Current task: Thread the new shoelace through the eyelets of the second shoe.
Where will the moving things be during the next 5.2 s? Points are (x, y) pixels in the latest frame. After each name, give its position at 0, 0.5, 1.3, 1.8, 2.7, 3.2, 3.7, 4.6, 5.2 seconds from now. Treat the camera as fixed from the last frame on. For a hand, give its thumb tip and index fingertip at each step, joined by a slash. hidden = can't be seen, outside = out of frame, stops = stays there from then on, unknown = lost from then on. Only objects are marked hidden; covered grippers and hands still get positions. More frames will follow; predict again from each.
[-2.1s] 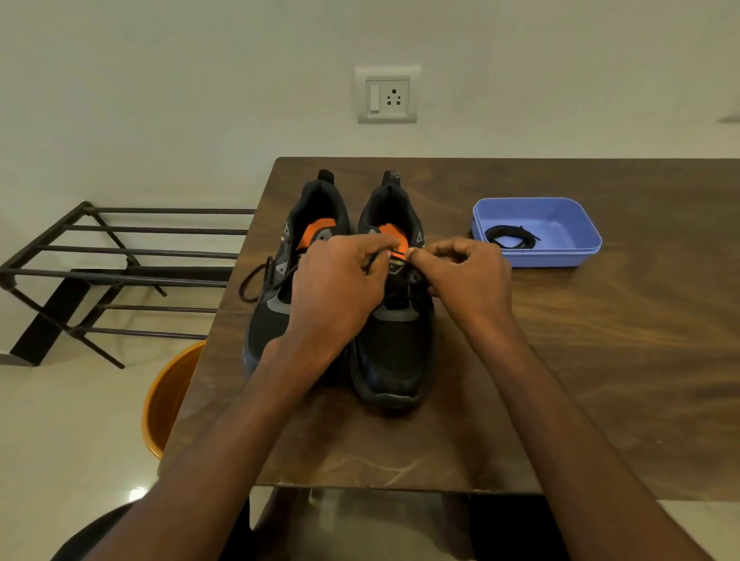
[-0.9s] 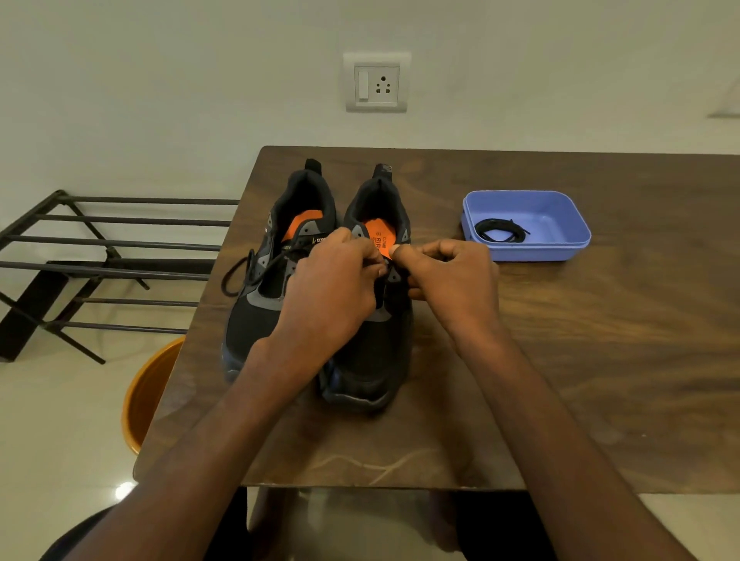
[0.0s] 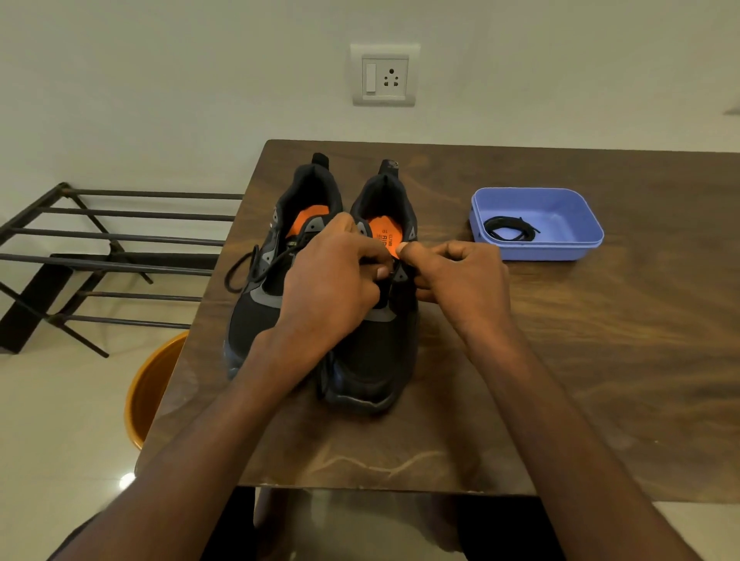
black shoelace: (390, 268) (391, 267) (385, 274) (379, 280) (399, 272) (385, 281) (382, 277) (366, 262) (369, 257)
black shoe with orange insole: (379, 309) (379, 309) (369, 305) (368, 303) (372, 303) (372, 303) (371, 303) (363, 303) (362, 305)
left hand: (379, 263)/(392, 252) (386, 262)/(383, 260) (347, 268)/(360, 235) (351, 272)/(361, 238) (345, 269)/(362, 235) (348, 268)/(358, 243) (347, 261)/(352, 244) (357, 226)/(358, 214) (340, 215)/(345, 216)
right hand: (401, 241)/(410, 265) (400, 240)/(409, 265) (427, 252)/(419, 256) (387, 283)/(397, 277) (433, 250)/(454, 234) (408, 269)/(416, 257) (409, 271)/(408, 263) (370, 250)/(364, 238) (390, 237)/(378, 225)

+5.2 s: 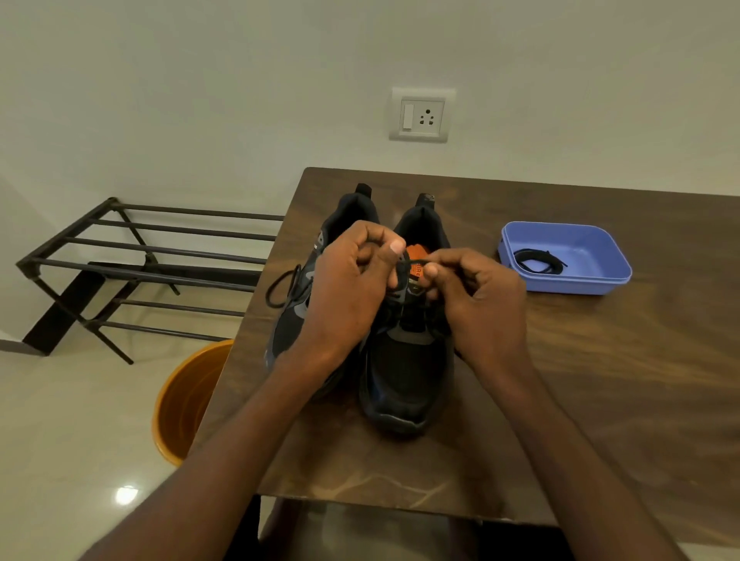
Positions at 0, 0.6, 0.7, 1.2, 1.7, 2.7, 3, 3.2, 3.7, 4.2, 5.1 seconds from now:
black shoelace: (414, 283) (417, 284) (414, 286) (409, 288) (403, 290) (402, 287) (403, 286) (398, 287) (379, 281) (388, 296) (446, 300)
left hand: (392, 243)/(394, 244) (408, 276)/(397, 280) (406, 275)/(396, 280) (402, 276)/(400, 278) (382, 252)/(385, 250) (381, 254)/(386, 260) (385, 263)/(381, 245) (374, 271)/(377, 274) (375, 268)/(379, 262) (356, 259)/(358, 256) (414, 269)/(423, 273)
right hand: (434, 266)/(425, 254) (422, 277)/(422, 260) (422, 278)/(419, 264) (414, 281)/(412, 273) (403, 296)/(416, 253) (401, 305)/(425, 245) (397, 302)/(422, 245) (398, 305)/(423, 248) (380, 304)/(386, 290) (404, 301)/(405, 276) (507, 235)/(495, 234)

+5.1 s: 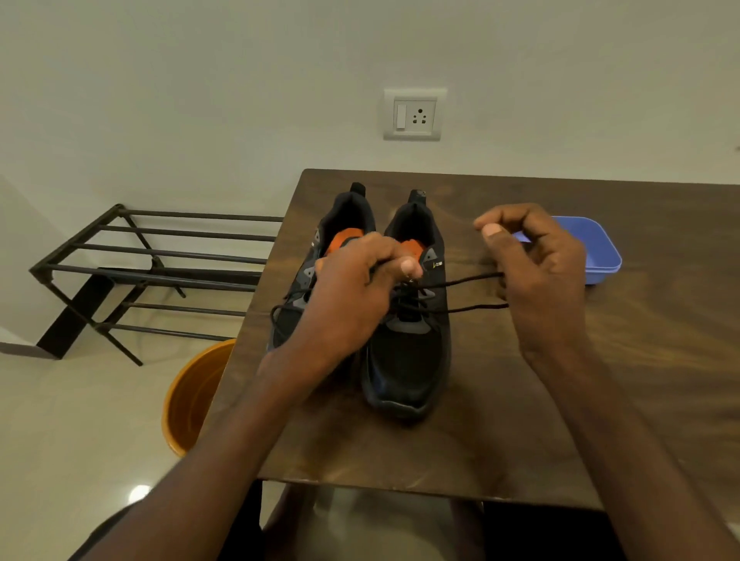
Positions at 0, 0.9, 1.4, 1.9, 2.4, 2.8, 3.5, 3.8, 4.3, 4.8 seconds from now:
black shoelace: (434, 289) (441, 306) (425, 286) (416, 285) (410, 280) (418, 289) (424, 291) (423, 288) (419, 287) (427, 282)
left hand: (403, 260)/(412, 264) (437, 295)/(441, 262) (412, 283)/(419, 275) (399, 275)/(405, 269) (402, 257)/(407, 250) (415, 274)/(421, 260) (415, 273)/(424, 267) (415, 272)/(422, 269) (395, 281)/(415, 261) (372, 272)/(388, 265)
right hand: (489, 225)/(478, 225) (438, 258)/(428, 277) (442, 265)/(434, 256) (447, 258)/(446, 246) (445, 287)/(417, 243) (446, 267)/(438, 247) (454, 275)/(438, 253) (450, 280)/(435, 250) (431, 282)/(437, 276) (503, 250)/(490, 252)

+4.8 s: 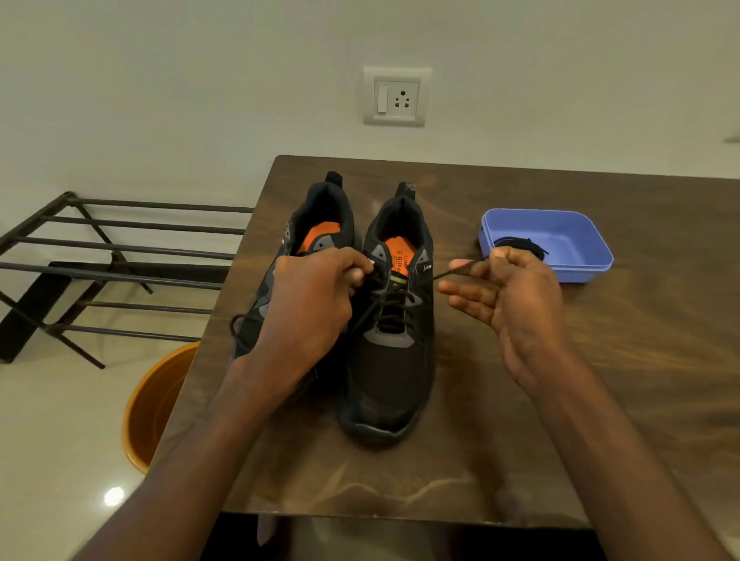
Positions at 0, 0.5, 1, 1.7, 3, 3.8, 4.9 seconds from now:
black shoelace: (412, 285) (412, 283) (409, 285) (399, 291) (404, 291) (428, 272) (391, 284)
left hand: (350, 273)/(368, 266) (363, 275)/(367, 278) (359, 275)/(363, 280) (360, 273)/(368, 277) (371, 278)/(369, 278) (397, 267)/(405, 232) (384, 245)/(378, 250)
right hand: (494, 250)/(480, 252) (495, 243)/(497, 243) (514, 241)/(512, 242) (426, 277)/(434, 271) (449, 268)/(445, 270) (495, 222)/(500, 197) (404, 258)/(397, 233)

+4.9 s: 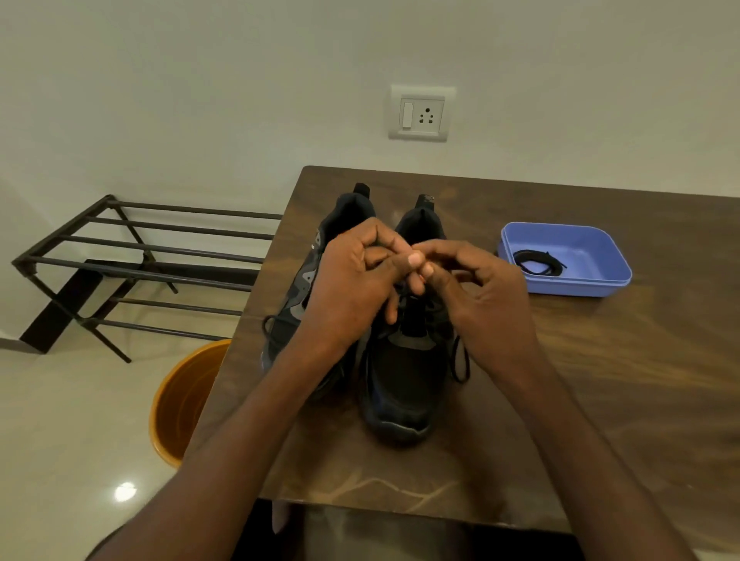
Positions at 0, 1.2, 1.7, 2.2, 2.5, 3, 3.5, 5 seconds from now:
black shoelace: (416, 289) (413, 292) (408, 289) (407, 291) (409, 284) (392, 281) (393, 280) (382, 277)
left hand: (411, 253)/(405, 257) (384, 270)/(402, 254) (381, 257)/(401, 254) (383, 268)/(393, 252) (392, 272)/(394, 269) (344, 200)/(350, 204) (346, 199)/(349, 201) (369, 260)/(383, 259)
right hand: (429, 265)/(424, 241) (422, 266)/(419, 245) (408, 275)/(409, 268) (407, 277)/(407, 269) (401, 291)/(405, 255) (395, 304)/(409, 251) (401, 306)/(424, 261) (375, 299)/(377, 276)

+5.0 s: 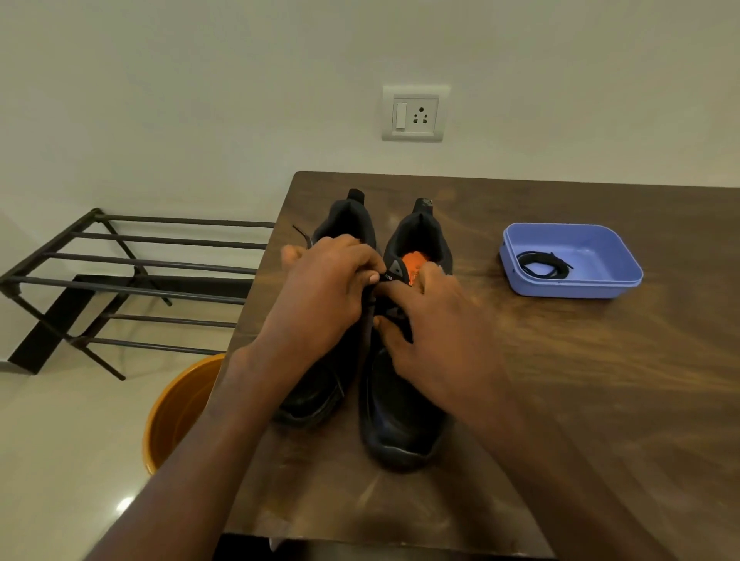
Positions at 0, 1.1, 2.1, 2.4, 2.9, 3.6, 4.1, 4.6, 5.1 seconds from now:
black shoelace: (382, 289) (433, 288) (419, 287) (416, 293) (428, 302) (429, 299) (426, 300) (435, 290) (435, 289)
left hand: (367, 272)/(382, 270) (394, 276)/(400, 265) (395, 252)/(403, 253) (409, 258)/(415, 247) (429, 273)/(440, 270) (422, 277)/(428, 282) (385, 259)/(408, 245) (382, 282)/(413, 262) (376, 276)/(407, 273)
right hand: (375, 314)/(377, 288) (516, 240)/(506, 239) (453, 264)/(441, 237) (455, 284)/(427, 265) (453, 284)/(442, 269) (456, 288)/(441, 269) (459, 279)/(453, 275) (533, 241)/(519, 241) (518, 245)/(513, 243)

